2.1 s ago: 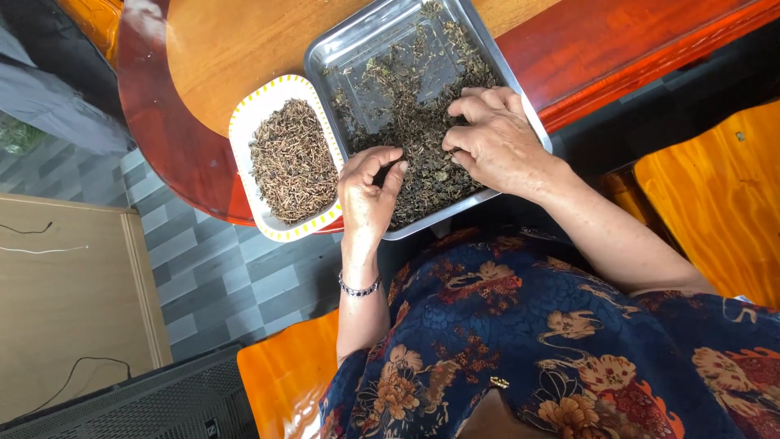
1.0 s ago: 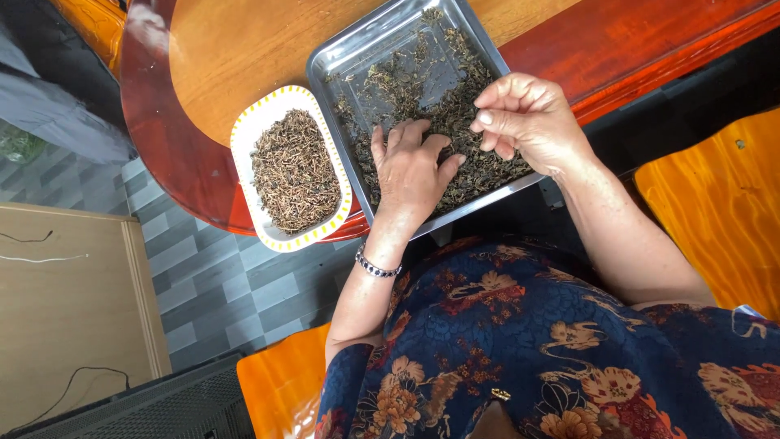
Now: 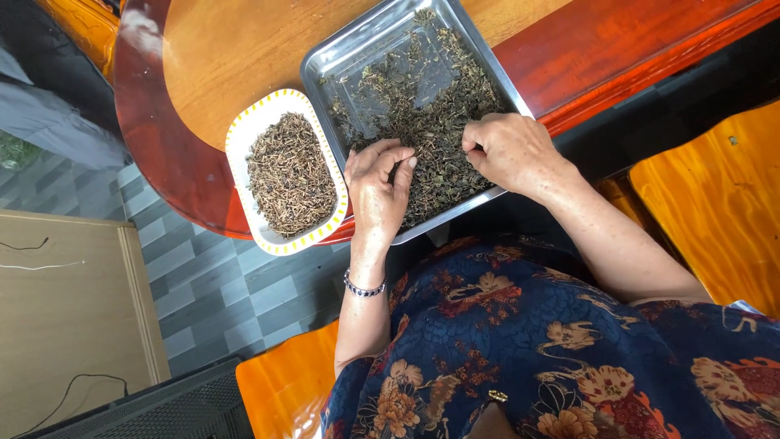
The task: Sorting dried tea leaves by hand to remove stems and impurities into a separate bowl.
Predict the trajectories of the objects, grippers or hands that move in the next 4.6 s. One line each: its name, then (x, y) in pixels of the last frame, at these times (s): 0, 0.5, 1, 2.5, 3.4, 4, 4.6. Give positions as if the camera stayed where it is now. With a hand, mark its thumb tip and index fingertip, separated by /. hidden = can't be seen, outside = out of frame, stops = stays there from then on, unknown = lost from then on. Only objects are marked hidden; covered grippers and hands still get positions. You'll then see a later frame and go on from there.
left hand: (413, 157)/(412, 153) (402, 187)/(401, 181) (399, 222)/(396, 228) (393, 159)/(393, 159) (381, 172)/(386, 162) (415, 182)/(419, 168) (421, 181)/(426, 173)
right hand: (473, 151)/(466, 152) (481, 115)/(480, 122) (473, 93)/(466, 95) (440, 135)/(436, 142) (431, 149)/(423, 157) (448, 143)/(448, 143) (445, 170)/(440, 167)

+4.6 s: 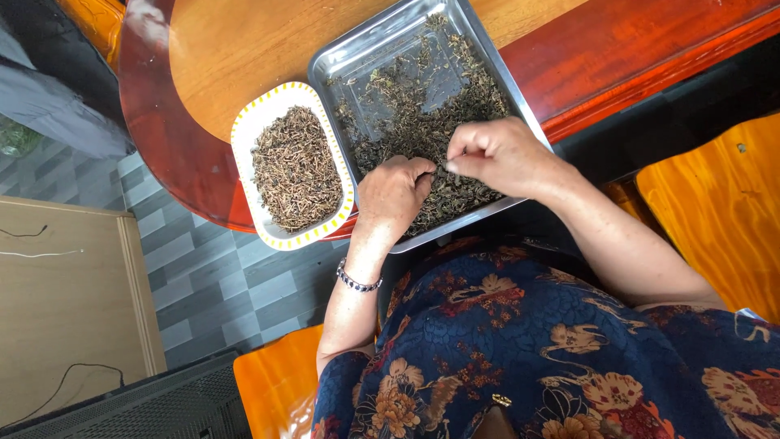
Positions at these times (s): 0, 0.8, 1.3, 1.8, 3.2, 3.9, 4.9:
left hand: (428, 178)/(433, 171) (429, 177)/(431, 168) (426, 169)/(428, 170) (384, 172)/(388, 166) (362, 155)/(363, 151) (395, 164)/(398, 153) (354, 168)/(351, 167)
right hand: (454, 167)/(448, 165) (477, 148)/(464, 149) (473, 150)/(470, 159) (465, 166)/(460, 165) (442, 133)/(428, 139) (433, 147)/(425, 152) (455, 120)/(459, 109)

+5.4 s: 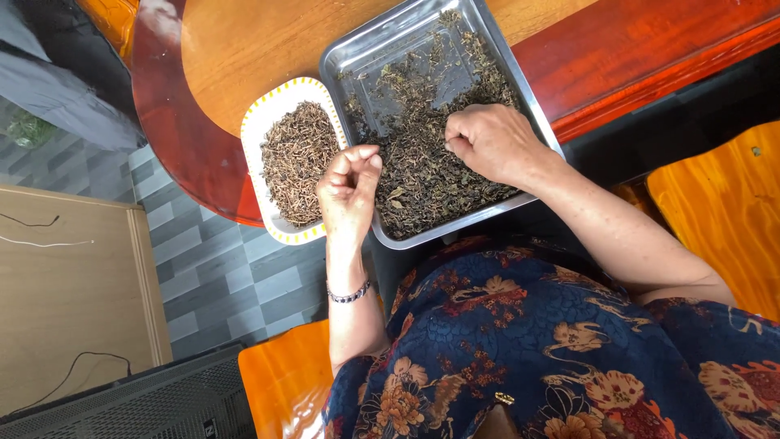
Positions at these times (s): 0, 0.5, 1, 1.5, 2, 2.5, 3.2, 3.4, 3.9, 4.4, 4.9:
left hand: (377, 159)/(377, 148) (390, 159)/(392, 154) (389, 152)/(395, 158) (385, 152)/(389, 155) (406, 137)/(404, 144) (375, 148)/(378, 146) (393, 155)/(391, 161) (348, 152)/(359, 163) (409, 176)/(409, 167) (410, 181)/(410, 172) (408, 173)/(409, 174)
right hand: (456, 139)/(452, 149) (466, 123)/(455, 122) (419, 170)/(415, 172) (441, 147)/(437, 156) (438, 139)/(431, 142) (415, 134)/(407, 139) (418, 176)/(416, 175) (425, 161)/(420, 168) (432, 141)/(438, 149) (427, 165)/(422, 171) (438, 150)/(431, 156)

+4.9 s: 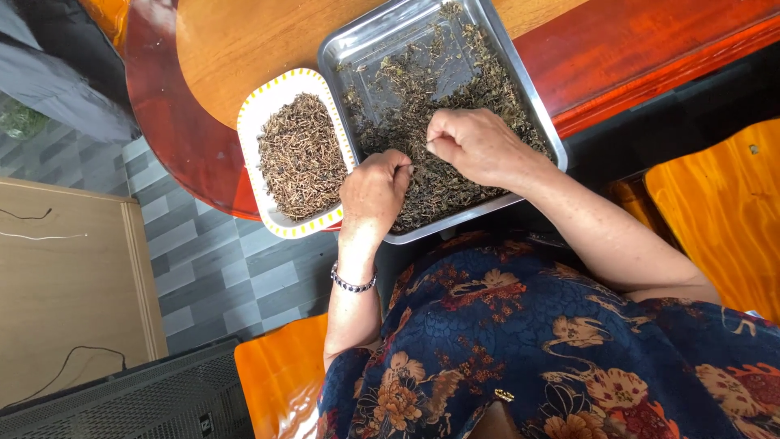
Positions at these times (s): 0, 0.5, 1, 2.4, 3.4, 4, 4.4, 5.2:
left hand: (408, 167)/(409, 168) (387, 155)/(392, 157) (382, 152)/(385, 156) (312, 127)/(337, 103) (293, 177)/(268, 163) (238, 239)/(209, 238) (238, 239)/(223, 229) (232, 216)/(239, 197)
right hand: (438, 144)/(431, 150) (416, 166)/(414, 167) (445, 124)/(440, 129) (480, 89)/(465, 38) (517, 83)/(509, 58) (510, 89)/(512, 49) (499, 93)/(506, 49) (495, 99)/(508, 50)

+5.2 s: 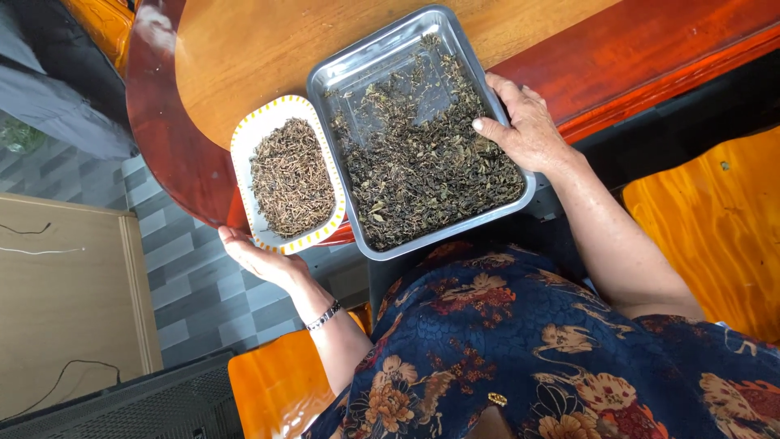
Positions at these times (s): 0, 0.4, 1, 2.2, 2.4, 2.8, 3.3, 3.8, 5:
left hand: (226, 231)/(233, 213) (225, 243)/(212, 236) (384, 134)/(385, 137) (387, 172)/(389, 162) (390, 172)/(394, 163) (392, 174)/(395, 168) (393, 176)/(392, 179) (394, 179)/(393, 178) (371, 181)/(368, 180)
right hand: (473, 120)/(485, 75) (474, 122)/(485, 75) (480, 116)/(485, 77) (481, 116)/(481, 102) (452, 161)/(451, 162) (425, 172)/(424, 171) (435, 134)/(430, 140) (446, 143)/(441, 139) (419, 156)/(413, 161)

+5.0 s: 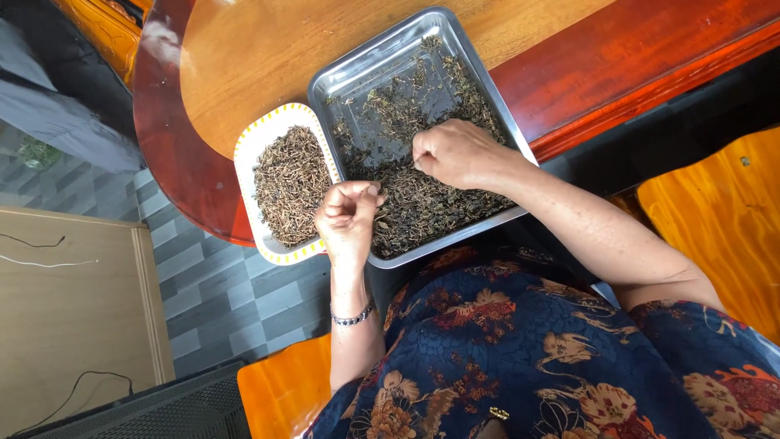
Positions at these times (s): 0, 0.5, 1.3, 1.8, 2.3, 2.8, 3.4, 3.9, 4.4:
left hand: (375, 188)/(372, 186) (362, 196)/(363, 173) (355, 193)/(353, 178) (392, 185)/(391, 173) (407, 178)/(412, 165) (410, 185)/(413, 179) (407, 184)/(410, 183) (377, 177)/(377, 180) (365, 196)/(370, 189)
right hand: (424, 160)/(417, 166) (447, 134)/(438, 129) (408, 179)/(402, 187) (424, 157)/(419, 161) (442, 155)/(428, 154) (435, 166)/(427, 171) (433, 145)/(434, 162) (435, 137)/(440, 161) (442, 156)/(438, 152)

